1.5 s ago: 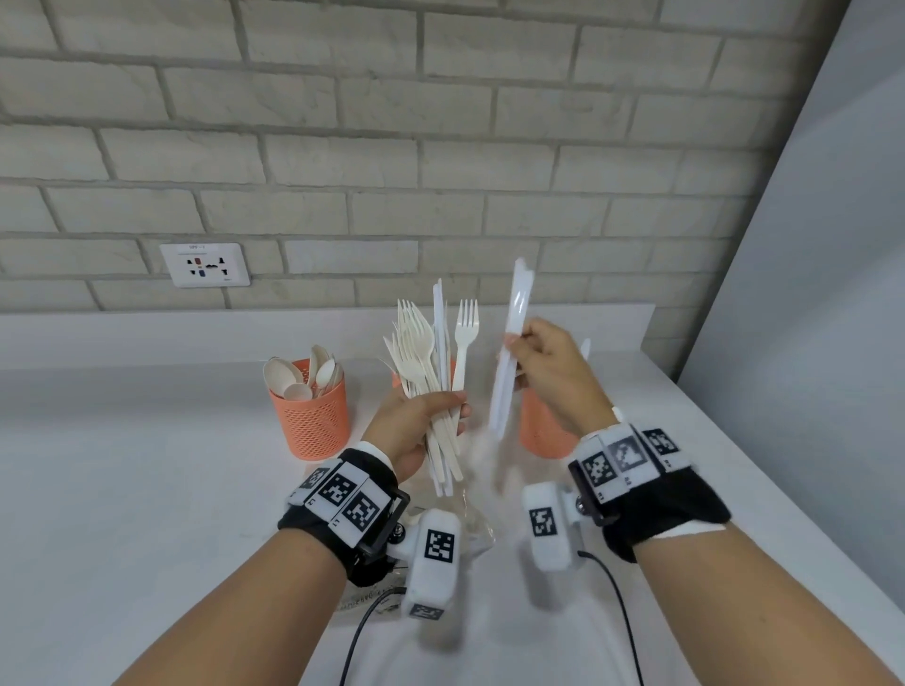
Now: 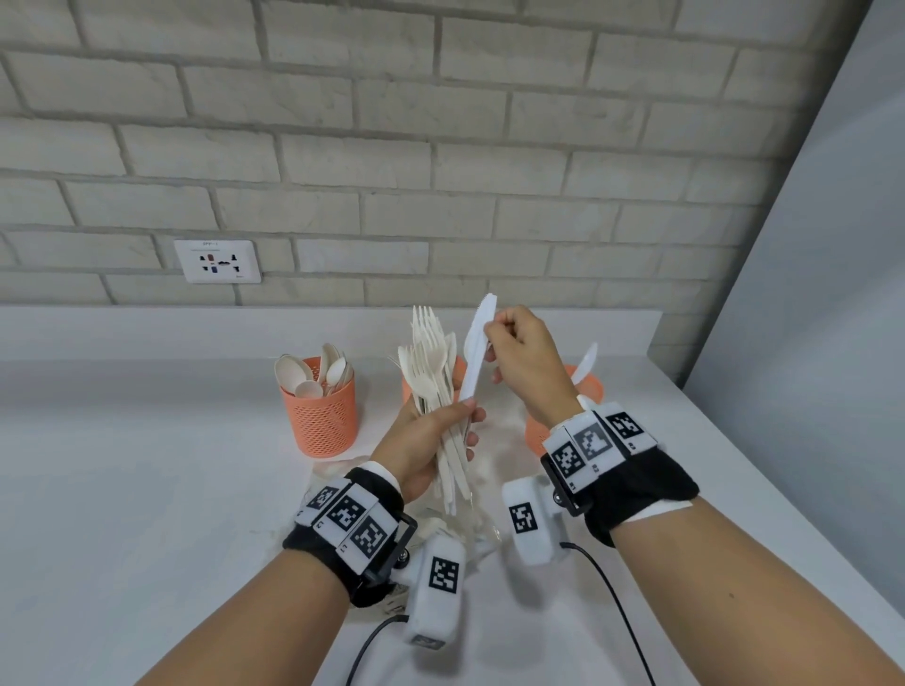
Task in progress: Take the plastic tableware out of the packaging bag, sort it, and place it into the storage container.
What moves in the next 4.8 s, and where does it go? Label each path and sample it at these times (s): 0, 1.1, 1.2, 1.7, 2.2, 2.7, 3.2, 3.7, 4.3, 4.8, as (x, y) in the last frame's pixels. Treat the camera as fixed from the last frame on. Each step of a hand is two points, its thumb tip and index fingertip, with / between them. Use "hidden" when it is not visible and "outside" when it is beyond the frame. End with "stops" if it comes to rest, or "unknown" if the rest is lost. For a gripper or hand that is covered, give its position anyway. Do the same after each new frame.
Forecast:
bunch of white plastic cutlery: (437, 396) (397, 381) (394, 382) (436, 391) (455, 395) (459, 397) (450, 394) (427, 397) (389, 379) (374, 379)
white plastic knife: (475, 354) (486, 400) (505, 366) (470, 321) (489, 336) (620, 289) hidden hidden hidden hidden
white plastic knife: hidden (408, 348) (406, 349) (463, 342) (469, 353) (602, 288) hidden hidden hidden hidden
white plastic fork: hidden hidden hidden hidden hidden hidden (477, 364) (482, 353) (426, 371) (409, 377)
left hand: (476, 401)/(474, 384) (428, 382)/(428, 378) (428, 384)/(428, 381) (466, 411)/(469, 384) (488, 409)/(493, 384) (499, 405)/(487, 391) (486, 400)/(483, 384) (465, 398)/(474, 383) (393, 349)/(431, 357) (397, 366)/(418, 363)
right hand: (490, 326)/(487, 332) (516, 405)/(510, 413) (506, 384)/(507, 394) (452, 366)/(467, 347) (478, 377)/(475, 383) (604, 313)/(597, 290) (571, 342)/(584, 314) (478, 336)/(467, 356) (397, 402)/(403, 394) (391, 372)/(377, 393)

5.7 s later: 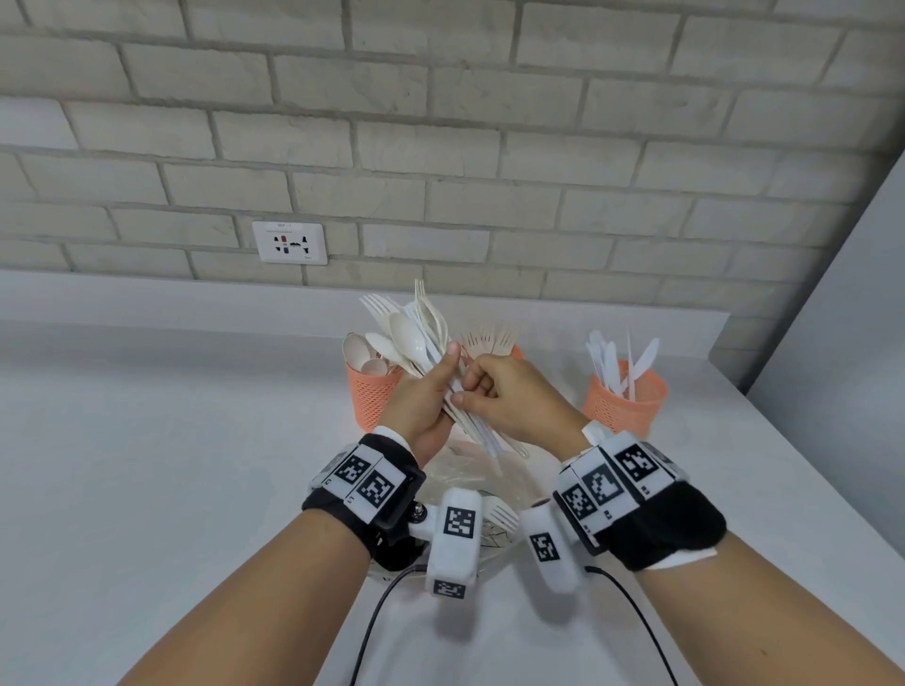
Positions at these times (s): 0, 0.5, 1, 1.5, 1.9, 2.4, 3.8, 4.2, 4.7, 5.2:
bunch of white plastic cutlery: (436, 365) (475, 370) (507, 378) (510, 381) (530, 385) (525, 378) (479, 358) (444, 357) (417, 357) (397, 348)
pair of white plastic knives: hidden (486, 342) (522, 318) (522, 322) (554, 338) (670, 309) hidden hidden hidden hidden
small bunch of white plastic forks: hidden hidden hidden hidden hidden hidden hidden (489, 355) (495, 345) (558, 268)
left hand: (456, 343)/(476, 350) (498, 370)/(511, 356) (529, 389)/(545, 351) (535, 392)/(550, 367) (556, 385)/(570, 366) (553, 380)/(552, 357) (499, 360)/(502, 340) (463, 360)/(469, 343) (454, 364)/(454, 359) (434, 345)/(437, 347)
right hand: (452, 391)/(462, 389) (508, 366)/(504, 374) (515, 356)/(514, 359) (533, 361)/(532, 368) (551, 358)/(547, 363) (652, 316)/(642, 316) (497, 334)/(484, 329) (473, 321)/(451, 332) (475, 313)/(475, 329) (534, 248)/(542, 249)

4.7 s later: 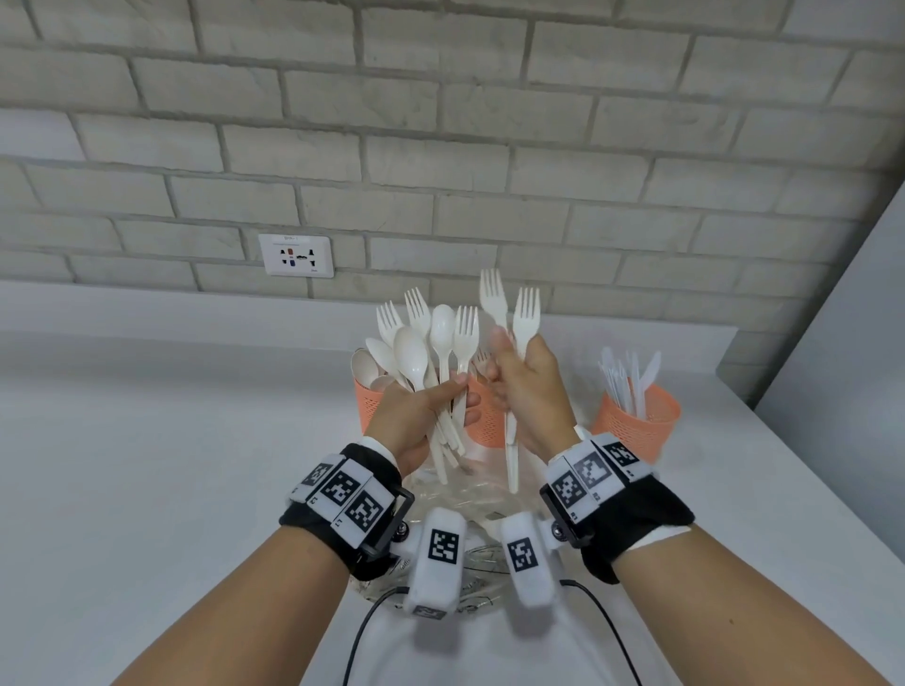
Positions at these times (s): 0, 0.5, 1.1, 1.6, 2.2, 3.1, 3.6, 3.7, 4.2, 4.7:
bunch of white plastic cutlery: (430, 376) (409, 366) (411, 363) (409, 364) (409, 368) (404, 378) (389, 371) (390, 366) (380, 363) (387, 358)
small bunch of white plastic forks: (511, 365) (573, 287) (512, 350) hidden hidden hidden hidden hidden hidden hidden
small bunch of white plastic forks: hidden hidden hidden hidden hidden (422, 350) (445, 348) (471, 334) (528, 320) (494, 369)
left hand: (467, 384)/(468, 378) (447, 364)/(450, 366) (442, 356)/(450, 362) (439, 361)/(451, 357) (436, 356)/(454, 352) (421, 404)/(453, 388) (422, 340)/(443, 349) (416, 346)/(425, 345) (400, 341)/(413, 343) (422, 355)/(418, 362)
right hand: (489, 332)/(490, 349) (548, 266)/(557, 267) (497, 319)/(500, 324) (441, 310)/(450, 329) (459, 305)/(463, 301) (408, 378)/(408, 354) (439, 359)/(434, 319) (464, 341)/(458, 301) (514, 318)/(515, 310) (505, 323)/(494, 318)

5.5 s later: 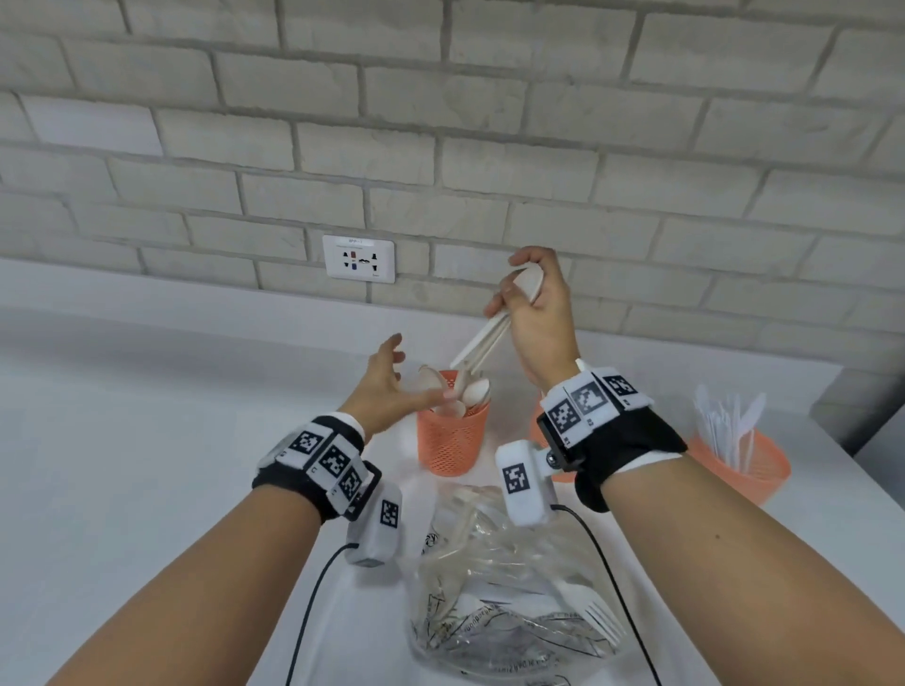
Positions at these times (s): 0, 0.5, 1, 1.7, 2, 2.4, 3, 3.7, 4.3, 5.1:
clear plastic packaging bag: (513, 587) (513, 587) (512, 592) (515, 563) (512, 578) (510, 575) (503, 572) (504, 586) (499, 575) (523, 606)
second bunch of white plastic cutlery: hidden hidden hidden hidden hidden hidden (473, 562) (480, 548) (473, 561) (544, 516)
left hand: (454, 391)/(400, 335) (466, 420)/(417, 342) (501, 581)/(486, 597) (446, 555)/(500, 487) (437, 572)/(484, 492) (445, 562)/(481, 490) (416, 564)/(469, 488) (455, 569)/(471, 487) (408, 540)/(441, 484) (484, 562)/(489, 527)
right hand: (513, 288)/(508, 266) (441, 369)/(436, 362) (501, 529)/(494, 536) (501, 568)/(518, 514) (528, 618)/(520, 537) (460, 579)/(446, 561) (496, 586)/(497, 529) (493, 594)/(477, 534) (487, 593)/(457, 534) (502, 504)/(501, 452)

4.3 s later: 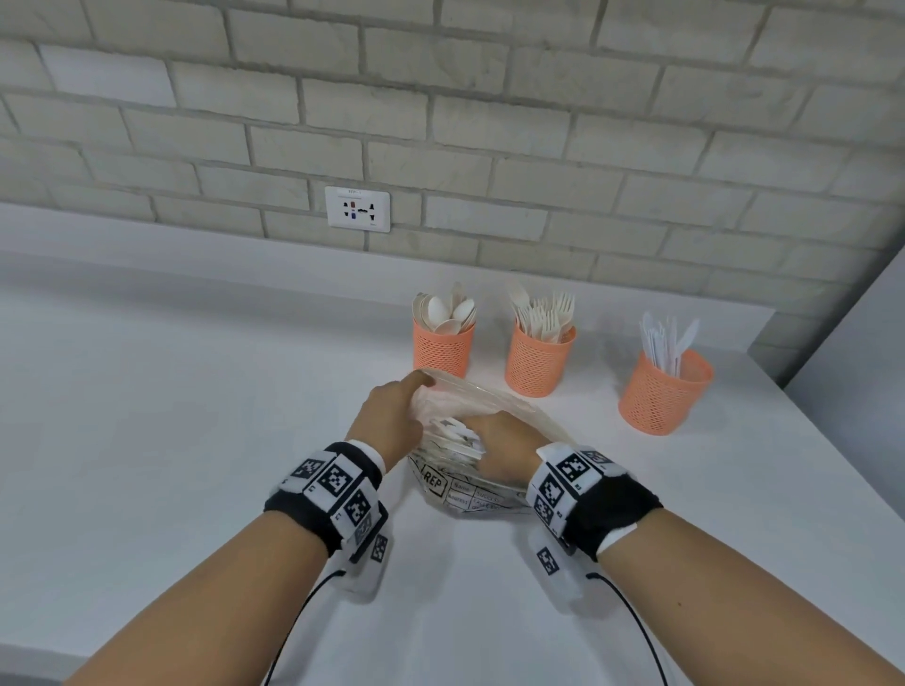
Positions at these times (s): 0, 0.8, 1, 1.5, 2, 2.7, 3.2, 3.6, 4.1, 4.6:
clear plastic packaging bag: (478, 447) (496, 459) (502, 458) (504, 466) (540, 467) stops
second bunch of white plastic cutlery: (458, 438) (511, 385) (553, 360) (603, 371) (562, 351) (481, 333) (469, 335) (460, 333) (464, 333) (529, 377)
pair of white plastic knives: hidden hidden hidden hidden hidden hidden (537, 365) (554, 369) (569, 387) (596, 299)
left hand: (407, 419)/(433, 380) (466, 430)/(471, 406) (510, 451)/(488, 378) (502, 497)/(495, 456) (602, 344)/(602, 345) (495, 303)/(496, 301) (488, 305)/(490, 295) (483, 307)/(482, 295) (480, 310)/(484, 299) (556, 357)/(560, 357)
right hand: (469, 458)/(445, 420) (480, 375)/(480, 341) (533, 318)/(530, 327) (604, 308)/(606, 322) (535, 305)/(539, 322) (531, 377)/(515, 379) (560, 395)/(559, 403) (568, 394)/(572, 398) (590, 409)/(589, 421) (587, 323)/(576, 338)

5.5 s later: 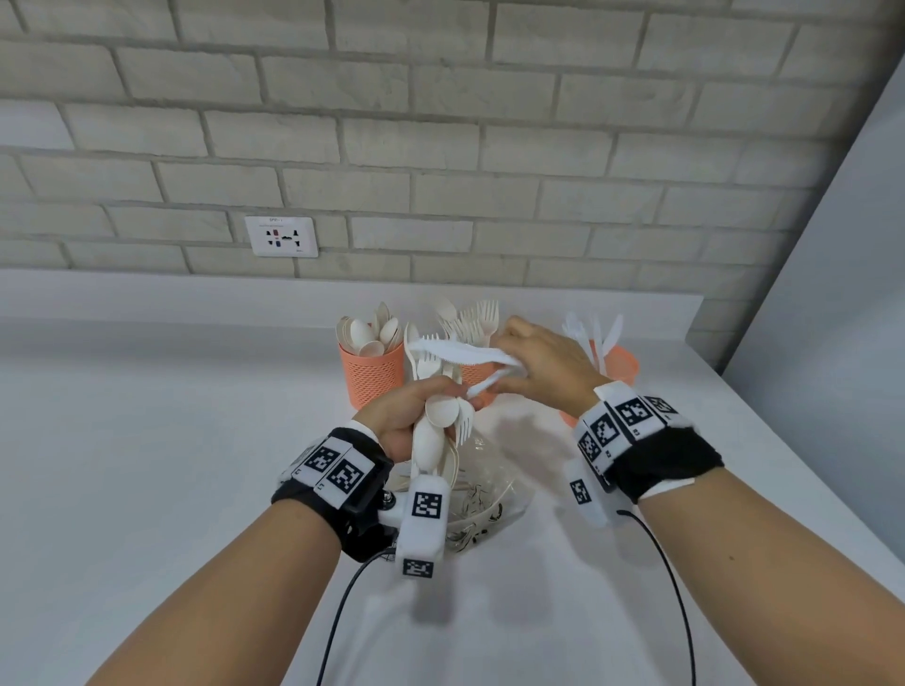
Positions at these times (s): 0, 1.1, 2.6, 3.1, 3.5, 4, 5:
second bunch of white plastic cutlery: (436, 403) (503, 368) (413, 362) (420, 361) (446, 358) (471, 369) (423, 375)
pair of white plastic knives: (474, 359) (616, 343) hidden hidden hidden hidden hidden
white plastic knife: hidden hidden (480, 394) (491, 390) (623, 298) hidden hidden
left hand: (463, 392)/(485, 395) (524, 351)/(520, 329) (431, 336)/(432, 335) (435, 334)/(440, 333) (462, 334)/(462, 334) (491, 345)/(499, 331) (447, 354)/(443, 348)
right hand: (485, 378)/(491, 354) (610, 315)/(605, 324) (510, 402)/(517, 406) (515, 395)/(501, 391) (620, 305)/(618, 307) (611, 327)/(600, 312) (511, 324)/(529, 315)

